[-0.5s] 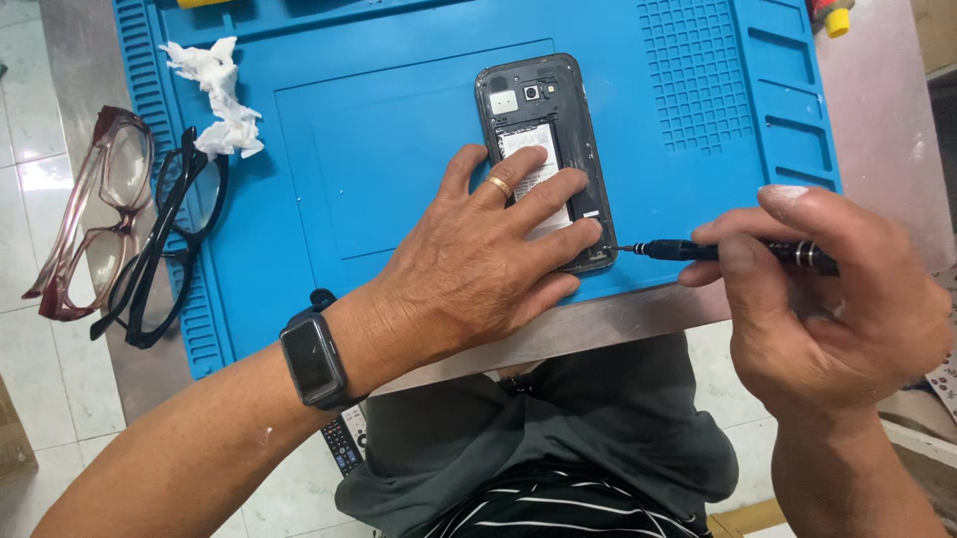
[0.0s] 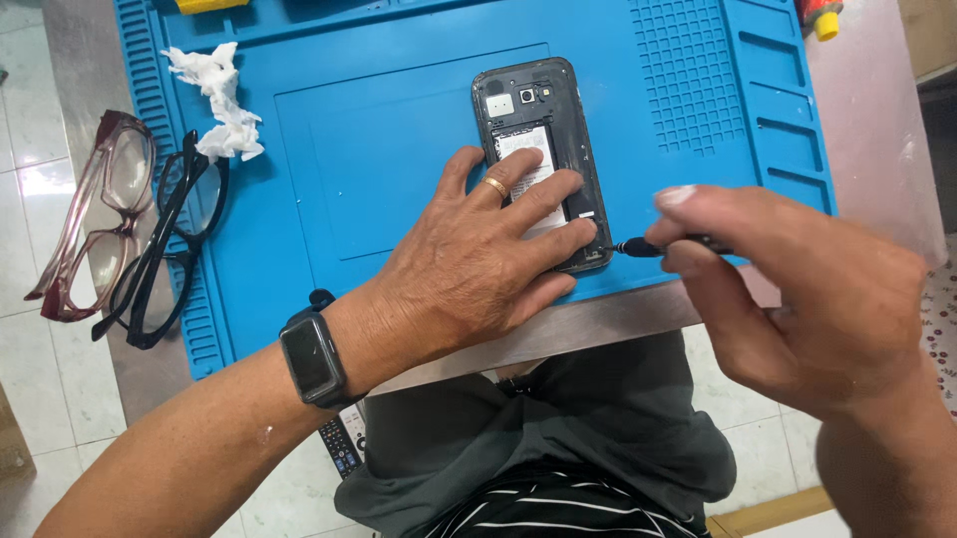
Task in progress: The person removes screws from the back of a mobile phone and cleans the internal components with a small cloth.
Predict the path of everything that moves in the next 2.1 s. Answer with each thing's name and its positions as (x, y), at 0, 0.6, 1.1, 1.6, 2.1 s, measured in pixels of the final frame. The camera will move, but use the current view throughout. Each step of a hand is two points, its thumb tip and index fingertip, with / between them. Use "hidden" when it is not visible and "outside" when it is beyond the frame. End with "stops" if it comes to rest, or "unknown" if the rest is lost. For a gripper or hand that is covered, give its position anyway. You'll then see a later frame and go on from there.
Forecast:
black precision screwdriver: (680, 245) (679, 225) (674, 245) (652, 234) (680, 209)
left hand: (567, 279)/(585, 229) (566, 285)/(578, 228) (565, 284)/(579, 229) (559, 289)/(569, 231) (232, 43)/outside
right hand: (681, 241)/(675, 202) (615, 240)/(656, 165) (609, 265)/(644, 215) (644, 236)/(602, 174) (626, 218)/(624, 129)

